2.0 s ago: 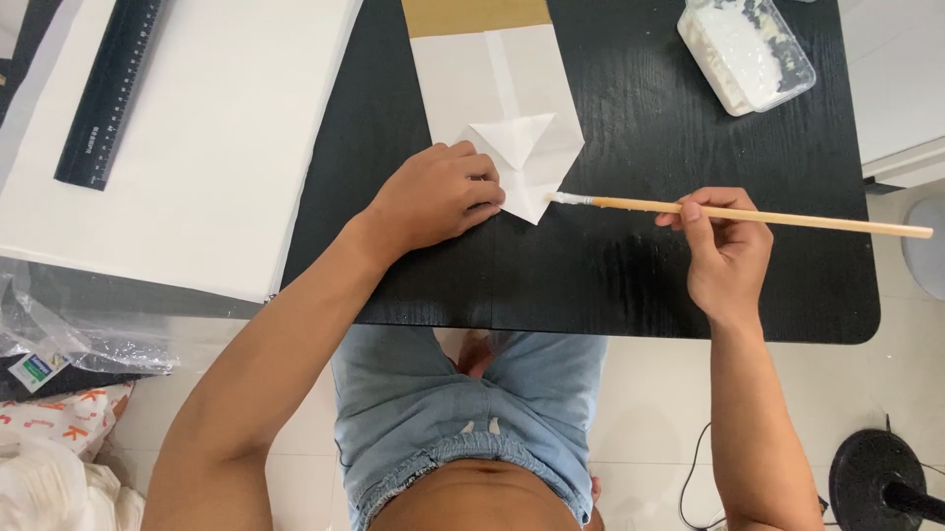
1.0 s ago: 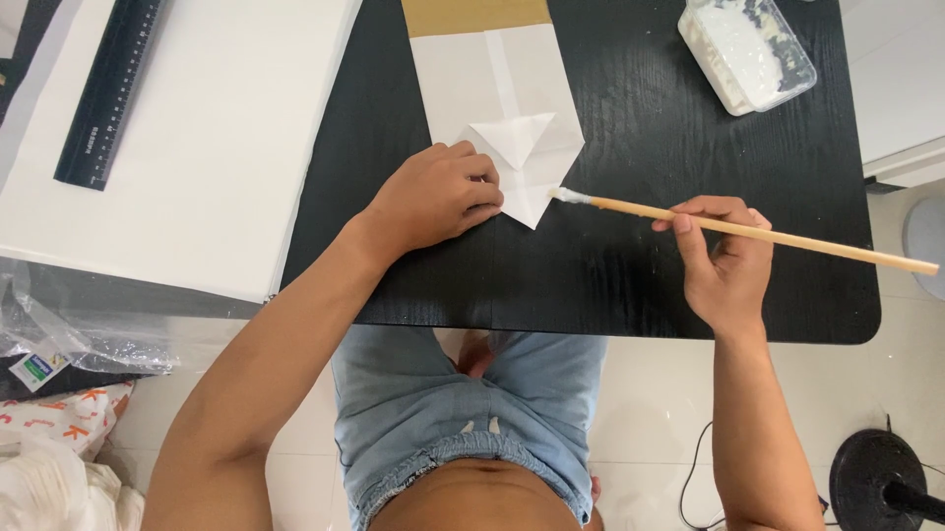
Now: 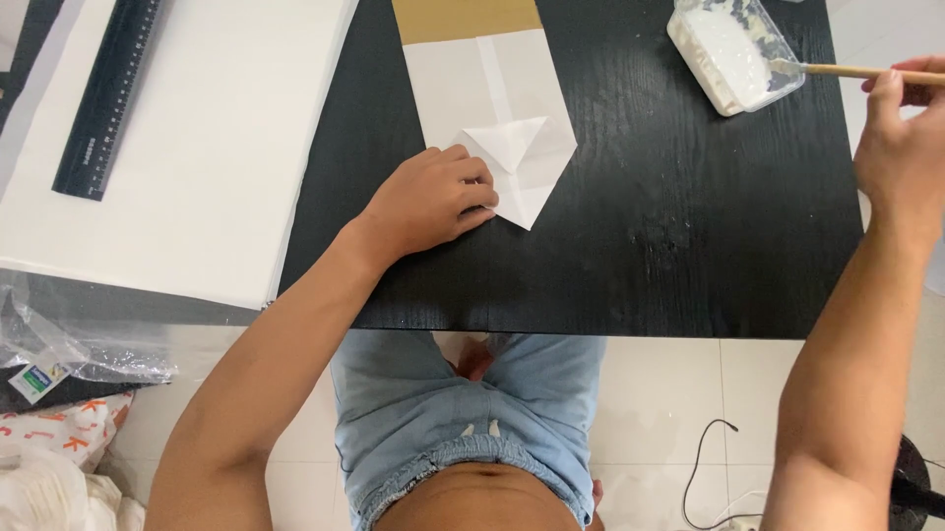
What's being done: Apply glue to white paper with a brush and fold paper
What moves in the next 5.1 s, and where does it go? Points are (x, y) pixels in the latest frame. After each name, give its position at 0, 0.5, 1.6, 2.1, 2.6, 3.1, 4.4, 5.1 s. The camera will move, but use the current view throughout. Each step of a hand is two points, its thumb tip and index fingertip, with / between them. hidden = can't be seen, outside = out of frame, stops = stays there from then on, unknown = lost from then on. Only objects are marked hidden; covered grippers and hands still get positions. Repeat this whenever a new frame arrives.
long wooden glue brush: (923, 78) (913, 72) (741, 184) (739, 199) (794, 162) (930, 46) (746, 171) (743, 194)
right hand: (895, 72)/(898, 70) (869, 68)/(877, 69) (671, 182)/(662, 196) (656, 194)/(656, 194) (746, 145)/(734, 166) (869, 48)/(864, 61) (684, 170)/(667, 198) (658, 193)/(656, 202)

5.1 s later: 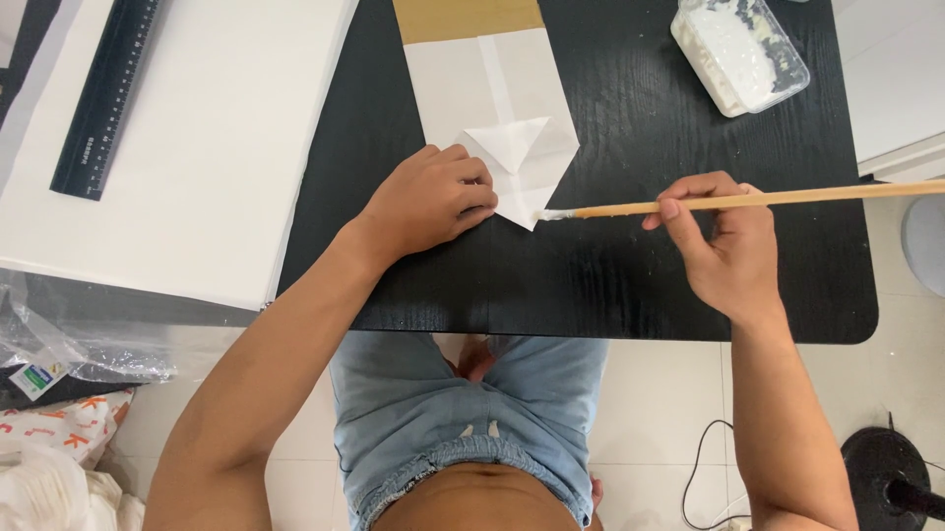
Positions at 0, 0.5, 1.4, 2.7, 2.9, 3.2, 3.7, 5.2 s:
long wooden glue brush: (750, 199) (756, 206) (753, 211) outside outside outside outside (921, 36)
left hand: (494, 203)/(482, 212) (493, 203)/(482, 210) (494, 203)/(483, 210) (489, 196)/(479, 207) (485, 196)/(477, 202) (482, 199)/(477, 199) (482, 200)/(480, 194) (466, 186)/(463, 183)
right hand: (663, 197)/(661, 205) (667, 194)/(669, 200) (661, 194)/(666, 199) (910, 79)/(917, 80) (917, 58)/(915, 67) (891, 64)/(889, 72) (897, 59)/(895, 67) outside/(914, 35)

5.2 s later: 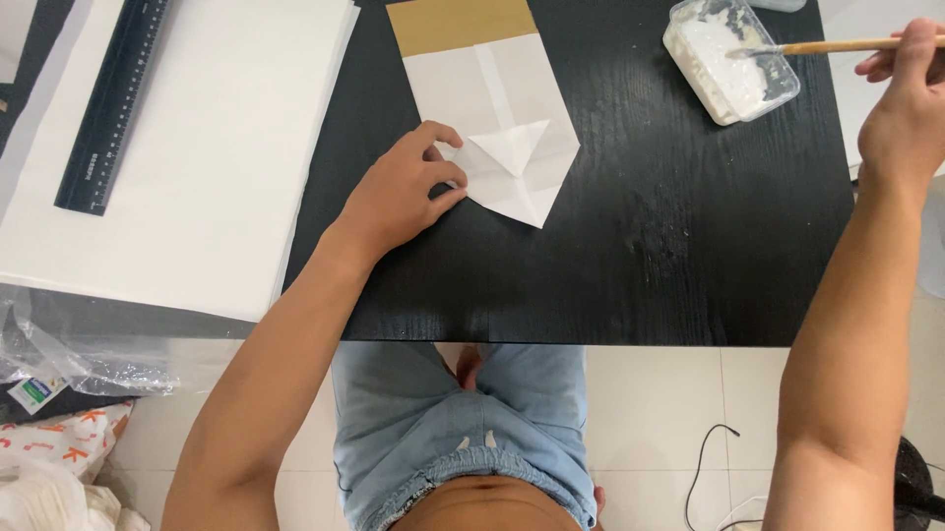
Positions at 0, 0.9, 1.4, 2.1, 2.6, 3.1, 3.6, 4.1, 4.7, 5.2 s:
long wooden glue brush: (901, 43) (704, 138) (689, 144) (694, 163) (708, 184) (712, 179) (686, 192) (711, 206) (708, 182) (701, 193)
left hand: (463, 192)/(460, 188) (463, 199)/(475, 203) stops
right hand: (929, 26)/(894, 42) (617, 158)/(619, 159) (585, 170)/(580, 166) (592, 179)/(589, 178) (603, 194)/(602, 198) (627, 181)/(626, 182) (598, 191)/(594, 188) (615, 207)/(613, 204) (613, 188)/(611, 187) (610, 201)/(611, 201)

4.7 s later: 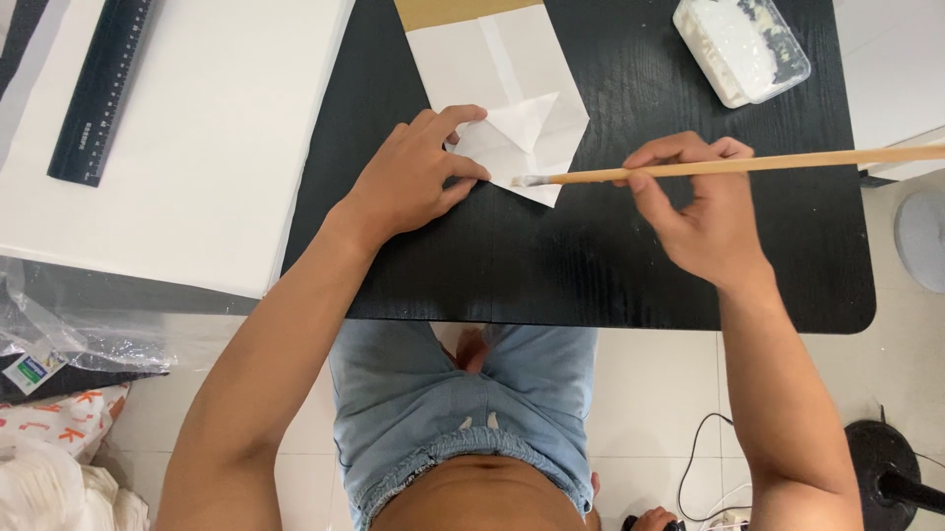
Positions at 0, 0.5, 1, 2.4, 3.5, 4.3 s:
long wooden glue brush: (731, 165) (723, 177) (738, 159) (746, 180) (927, 70) (780, 172)
right hand: (631, 171)/(630, 170) (627, 185)/(628, 185) (644, 168)/(643, 161) (641, 187)/(645, 188) (904, 57)/(903, 65) (696, 162)/(697, 164)

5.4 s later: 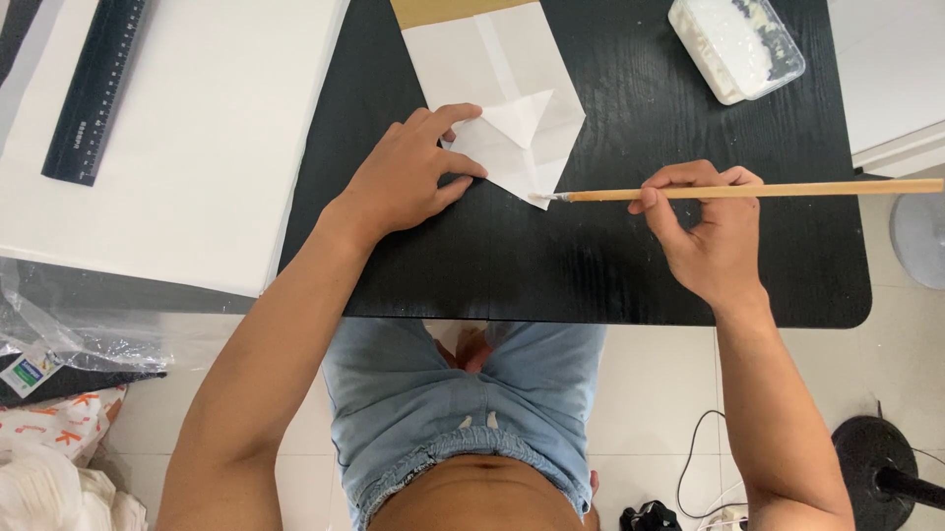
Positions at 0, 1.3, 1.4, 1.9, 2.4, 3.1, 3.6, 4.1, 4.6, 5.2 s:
long wooden glue brush: (744, 190) (696, 164) (699, 169) (749, 193) (710, 163) (753, 179) (698, 169) (758, 192) (771, 174) (763, 181)
right hand: (643, 181)/(642, 184) (598, 163)/(596, 165) (601, 166)/(600, 170) (636, 186)/(639, 192) (604, 160)/(603, 163) (652, 170)/(654, 178) (592, 165)/(594, 167) (660, 187)/(667, 193) (662, 156)/(666, 162) (660, 166)/(666, 176)

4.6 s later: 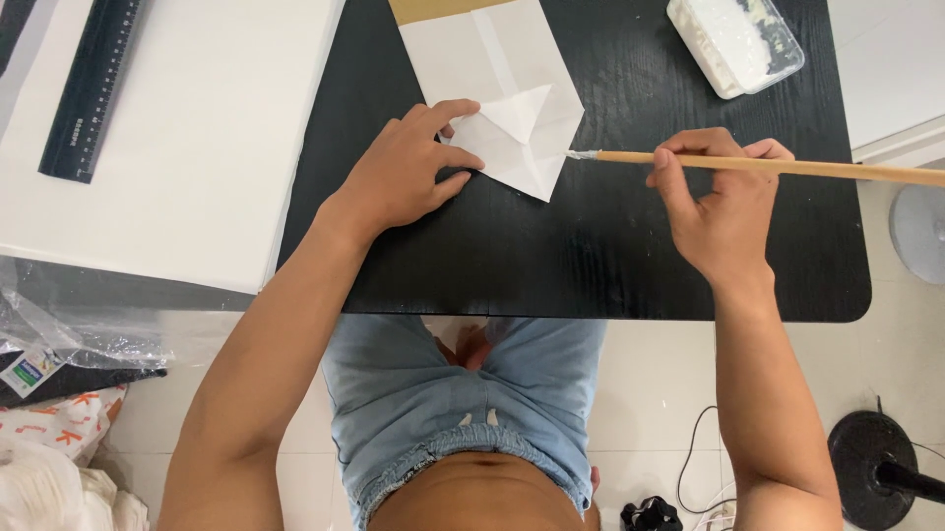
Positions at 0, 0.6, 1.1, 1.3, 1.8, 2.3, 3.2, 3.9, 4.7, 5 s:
long wooden glue brush: (768, 165) (759, 172) (753, 180) (746, 165) (687, 169) (756, 184) (763, 188) (677, 196) (785, 189) (788, 183)
right hand: (659, 148)/(663, 155) (657, 158)/(663, 169) (639, 173)/(645, 184) (644, 154)/(651, 151) (586, 169)/(591, 166) (658, 186)/(658, 193) (672, 171)/(678, 171) (588, 184)/(587, 182) (699, 163)/(697, 167) (685, 166)/(690, 158)

